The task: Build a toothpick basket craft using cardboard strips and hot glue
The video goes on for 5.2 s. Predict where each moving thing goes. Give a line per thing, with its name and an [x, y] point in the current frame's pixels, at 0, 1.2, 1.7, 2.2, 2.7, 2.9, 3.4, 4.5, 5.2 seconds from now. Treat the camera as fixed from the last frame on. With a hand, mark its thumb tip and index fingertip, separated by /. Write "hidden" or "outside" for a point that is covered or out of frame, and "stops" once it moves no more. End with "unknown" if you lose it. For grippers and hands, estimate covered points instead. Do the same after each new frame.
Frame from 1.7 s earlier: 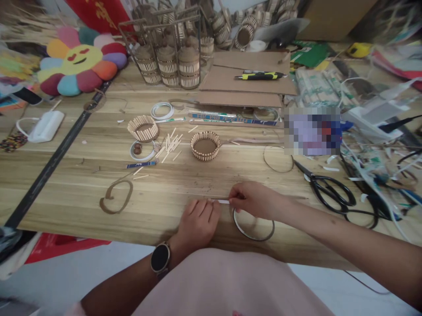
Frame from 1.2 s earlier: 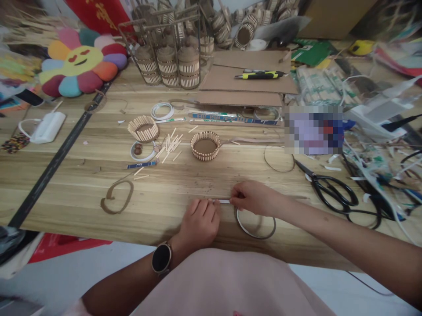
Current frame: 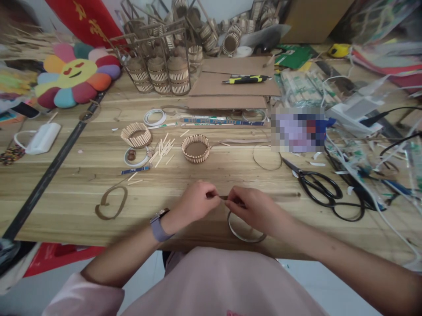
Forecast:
brown cardboard strip: [241, 197] [217, 198] [236, 201] [224, 200] stops
thin double-sided tape roll: [247, 225] [253, 213] [298, 212] [248, 223] [246, 221] [246, 221] [246, 220] [249, 214] [252, 219]
left hand: [214, 198]/[216, 204] [190, 198]/[186, 205] [200, 208]/[203, 210] [207, 214]/[210, 208] [209, 215]/[211, 211] [210, 214]/[212, 210] [209, 215]/[214, 205] [212, 217]/[218, 207] [212, 217]/[217, 205]
right hand: [229, 202]/[231, 208] [234, 201]/[238, 206] [267, 194]/[280, 198] [227, 204]/[232, 210] [223, 201]/[230, 209] [224, 202]/[230, 210] [223, 201]/[230, 211] [225, 199]/[233, 209] [229, 199]/[233, 213]

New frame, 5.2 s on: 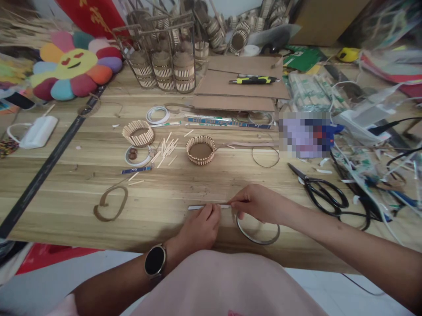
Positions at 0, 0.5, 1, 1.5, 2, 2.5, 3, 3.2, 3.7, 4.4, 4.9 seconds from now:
brown cardboard strip: [227, 205] [230, 204] [230, 204] [231, 204] [232, 205] [239, 202] [242, 207] [237, 208] [230, 202] [234, 202] [236, 200]
thin double-sided tape roll: [258, 226] [265, 224] [264, 225] [262, 225] [262, 225] [259, 223] [287, 232] [276, 230] [261, 219] [262, 219] [267, 219]
left hand: [215, 221]/[220, 209] [216, 221]/[220, 208] [215, 221]/[220, 208] [218, 220]/[227, 206] [216, 205]/[217, 208] [236, 204]/[236, 211] [225, 207]/[226, 210] [219, 208]/[222, 207] [223, 202]/[228, 205] [237, 204]/[236, 210] [236, 203]/[235, 210]
right hand: [234, 205]/[237, 219] [239, 205]/[241, 211] [238, 203]/[243, 213] [238, 203]/[241, 210] [241, 205]/[242, 212] [246, 205]/[245, 208] [265, 208]/[267, 213] [253, 213]/[256, 216] [242, 203]/[245, 205] [245, 205]/[241, 207] [250, 205]/[255, 209]

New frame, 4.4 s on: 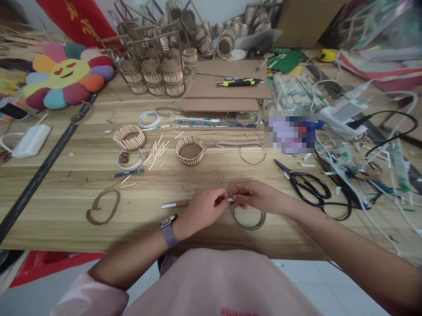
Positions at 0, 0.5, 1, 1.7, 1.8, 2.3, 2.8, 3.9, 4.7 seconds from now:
thin double-sided tape roll: [248, 213] [253, 213] [256, 213] [255, 207] [255, 207] [253, 205] [254, 204] [254, 207] [244, 206]
left hand: [225, 201]/[225, 207] [224, 200]/[224, 207] [216, 203]/[218, 208] [216, 215]/[218, 212] [216, 215]/[219, 212] [216, 216]/[220, 211] [217, 214]/[225, 203] [217, 215]/[222, 209] [225, 198]/[222, 206]
right hand: [232, 201]/[229, 203] [237, 201]/[242, 205] [239, 201]/[242, 202] [238, 199]/[240, 206] [238, 198]/[241, 206] [234, 197]/[237, 204] [233, 196]/[236, 203] [236, 192]/[233, 195] [233, 196]/[228, 201]

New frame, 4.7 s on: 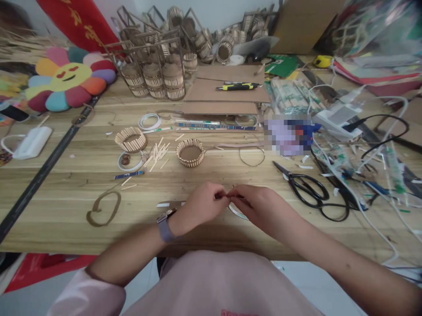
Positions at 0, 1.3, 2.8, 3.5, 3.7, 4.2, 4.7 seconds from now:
brown cardboard strip: [223, 196] [224, 193] [203, 145] [218, 166] [218, 172] [218, 170] [219, 175]
thin double-sided tape roll: [244, 207] hidden [265, 197] stops
toothpick basket with cardboard base: [190, 153] [190, 153] [203, 170] stops
left hand: [225, 199]/[223, 207] [221, 194]/[219, 200] [184, 161]/[187, 168] [189, 183]/[195, 172] [196, 186]/[199, 176] [192, 186]/[199, 172] [203, 191]/[206, 177]
right hand: [234, 198]/[228, 203] [231, 190]/[229, 193] [221, 158]/[221, 164] [228, 174]/[227, 176] [223, 177]/[223, 179] [224, 174]/[223, 176] [222, 175]/[221, 176]

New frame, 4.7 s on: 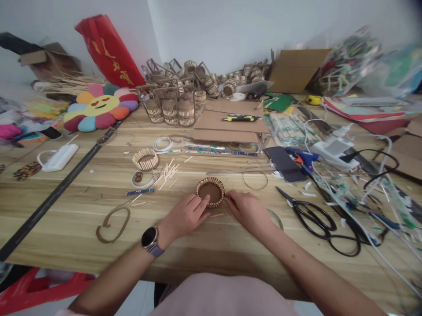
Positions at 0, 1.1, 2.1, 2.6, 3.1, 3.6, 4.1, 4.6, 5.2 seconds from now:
brown cardboard strip: [224, 197] [219, 206] [216, 203] [235, 182] [243, 215] [205, 232] stops
thin double-sided tape roll: [270, 223] [270, 223] [270, 223] [270, 223] [270, 223] [266, 223] [259, 223] [266, 223] [307, 279]
left hand: [209, 212]/[212, 198] [212, 201]/[211, 204] [215, 205]/[212, 203] [218, 195]/[223, 185] [221, 206]/[219, 202] [204, 232]/[217, 228] [237, 231]/[240, 224] [242, 233]/[243, 240] [230, 249]/[233, 250]

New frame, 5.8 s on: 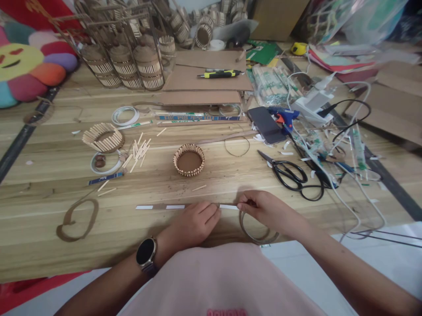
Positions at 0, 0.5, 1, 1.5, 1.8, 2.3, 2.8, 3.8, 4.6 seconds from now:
brown cardboard strip: [187, 206] [187, 206] [187, 206] [187, 206] [187, 206] [187, 195] [185, 198] [140, 223] [140, 223]
thin double-sided tape roll: [258, 225] [260, 225] [261, 225] [261, 225] [261, 225] [253, 212] [251, 212] [247, 213] [285, 179]
left hand: [215, 219]/[219, 212] [215, 217]/[222, 209] [220, 219]/[224, 208] [219, 218]/[220, 213] [220, 216]/[216, 216] [233, 204]/[235, 208] [231, 201]/[232, 208] [237, 211]/[232, 218] [213, 206]/[218, 215]
right hand: [239, 203]/[244, 212] [241, 202]/[245, 211] [242, 202]/[245, 210] [241, 201]/[244, 207] [242, 200]/[244, 206] [247, 201]/[243, 210] [247, 200]/[238, 209] [259, 199]/[254, 205] [283, 185]/[274, 185]

